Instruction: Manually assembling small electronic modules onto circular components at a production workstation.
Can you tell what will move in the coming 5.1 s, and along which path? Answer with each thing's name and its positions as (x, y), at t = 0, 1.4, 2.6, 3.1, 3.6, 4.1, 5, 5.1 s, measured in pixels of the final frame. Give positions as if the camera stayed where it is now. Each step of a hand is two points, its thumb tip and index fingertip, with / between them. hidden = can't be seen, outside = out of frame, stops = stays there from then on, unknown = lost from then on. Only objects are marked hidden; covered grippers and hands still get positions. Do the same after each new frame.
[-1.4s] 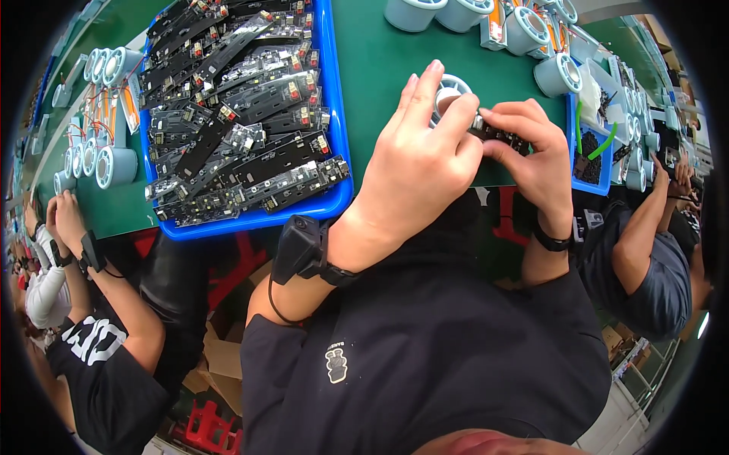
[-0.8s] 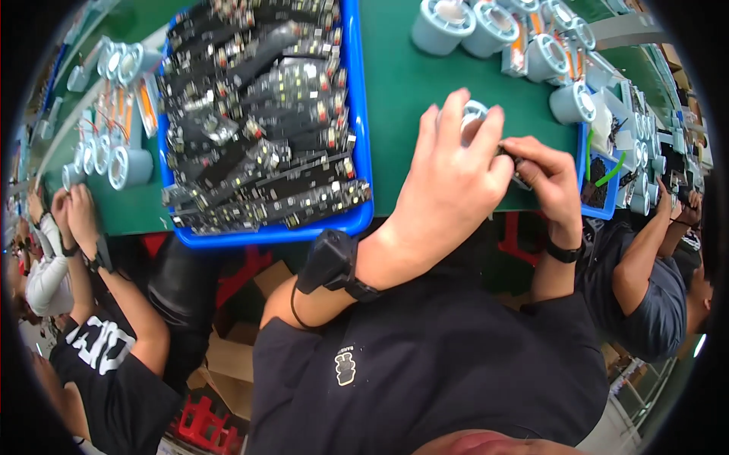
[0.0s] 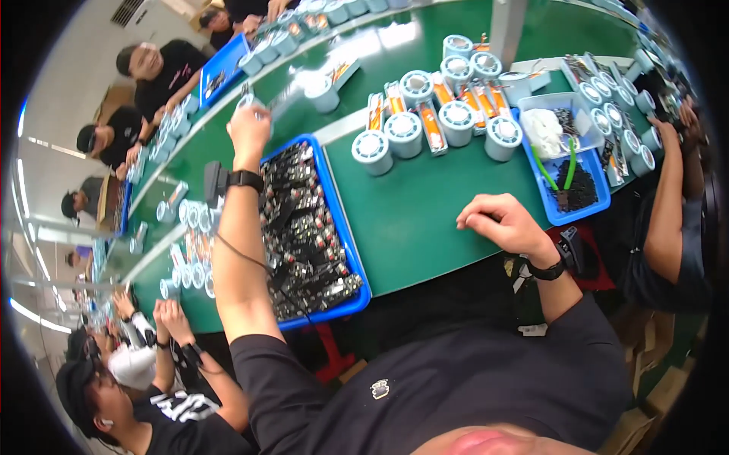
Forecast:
light blue handheld fan with black board: (249, 108) (300, 88) stops
light blue handheld fan with orange battery: hidden (541, 32) (419, 210) (416, 213) (422, 210) (417, 210) (413, 209) (411, 206)
narrow black circuit board: hidden hidden (387, 270) (410, 249) (415, 236) (410, 242) (425, 233) (421, 233)
left hand: (267, 116)/(267, 114) (364, 176)/(349, 139) (382, 272)/(364, 238) (406, 245)/(404, 217) (416, 241)/(415, 212) (398, 237)/(409, 212) (432, 246)/(423, 218) (431, 245)/(423, 218)
right hand: (475, 217)/(468, 220) (553, 40)/(558, 35) (444, 238)/(443, 212) (456, 235)/(446, 217) (462, 222)/(451, 200) (446, 240)/(430, 226) (433, 223)/(426, 222) (431, 223)/(426, 222)

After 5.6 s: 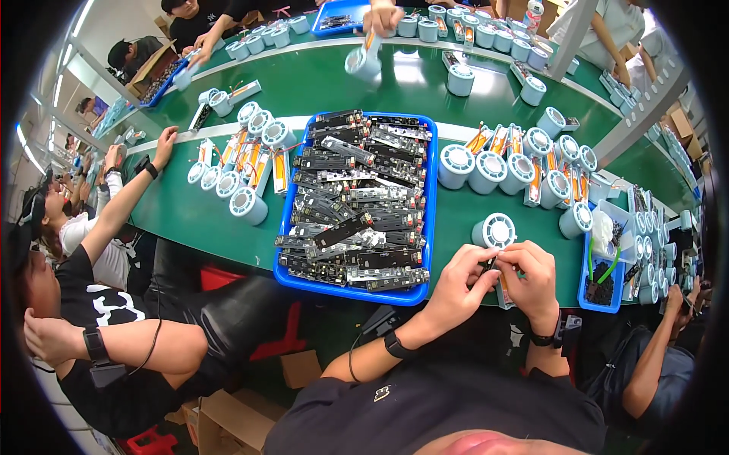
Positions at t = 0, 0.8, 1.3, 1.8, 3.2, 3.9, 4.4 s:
left hand: (496, 273)/(498, 251) (494, 280)/(502, 263) (492, 269)/(497, 247) (488, 263)/(491, 237) (493, 268)/(497, 251) stops

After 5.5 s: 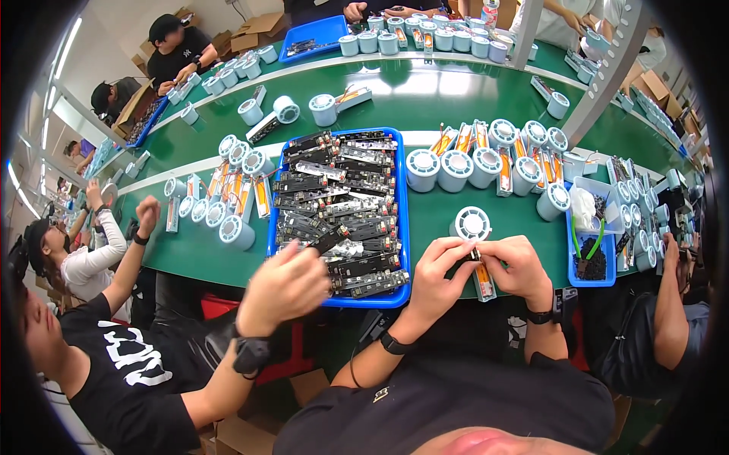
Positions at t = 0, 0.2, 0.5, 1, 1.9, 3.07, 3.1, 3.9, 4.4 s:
right hand: (483, 255)/(478, 250) (484, 253)/(478, 249) (482, 254)/(478, 247) (482, 256)/(477, 250) (485, 254)/(481, 249) (479, 258)/(476, 254) (478, 258)/(476, 255) (484, 240)/(486, 234) (481, 244)/(482, 238)

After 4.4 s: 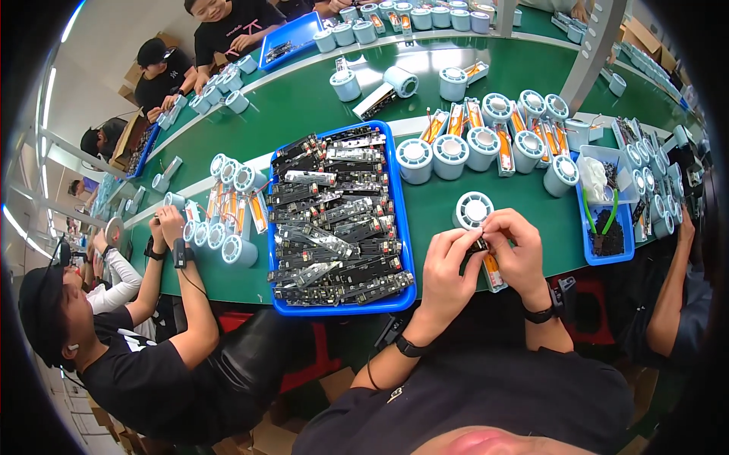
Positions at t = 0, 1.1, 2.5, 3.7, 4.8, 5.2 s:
narrow black circuit board: (476, 246) (456, 209) (452, 215) (455, 219) (448, 220) (441, 227)
left hand: (478, 248)/(475, 226) (469, 248)/(468, 224) (473, 249)/(470, 232) (476, 255)/(478, 244) (470, 250)/(471, 240) (465, 256)/(464, 245)
right hand: (486, 229)/(487, 222) (480, 243)/(477, 232) (486, 246)/(481, 242) (488, 248)/(484, 242) (482, 243)/(479, 240) (483, 253)/(474, 246)

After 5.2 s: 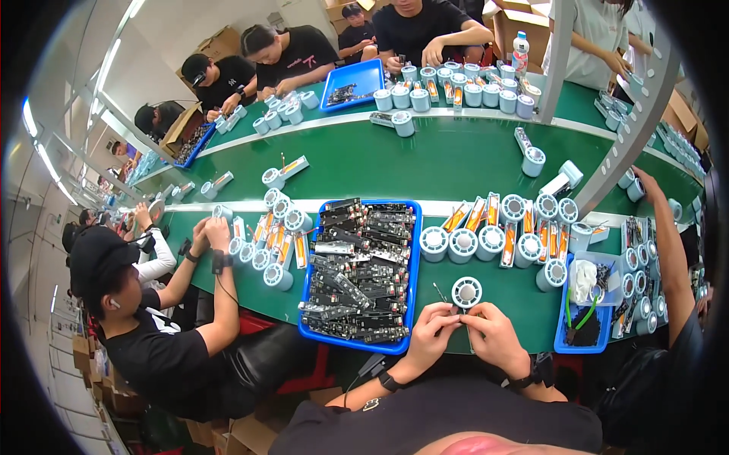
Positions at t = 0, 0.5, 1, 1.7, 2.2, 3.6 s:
light blue handheld fan with orange battery: (466, 296) (464, 295) (467, 297) (473, 307) (473, 280) (472, 289)
narrow black circuit board: (443, 297) (441, 295) (446, 298) (451, 309) (447, 281) (447, 290)
left hand: (456, 323)/(457, 315) (452, 319)/(453, 313) (455, 323)/(456, 316) (461, 337)/(463, 326) (464, 308)/(467, 297) (462, 318)/(464, 309)
right hand: (470, 325)/(464, 319) (463, 326)/(458, 316) (464, 332)/(461, 318) (465, 344)/(466, 329) (470, 315)/(471, 303) (472, 319)/(468, 314)

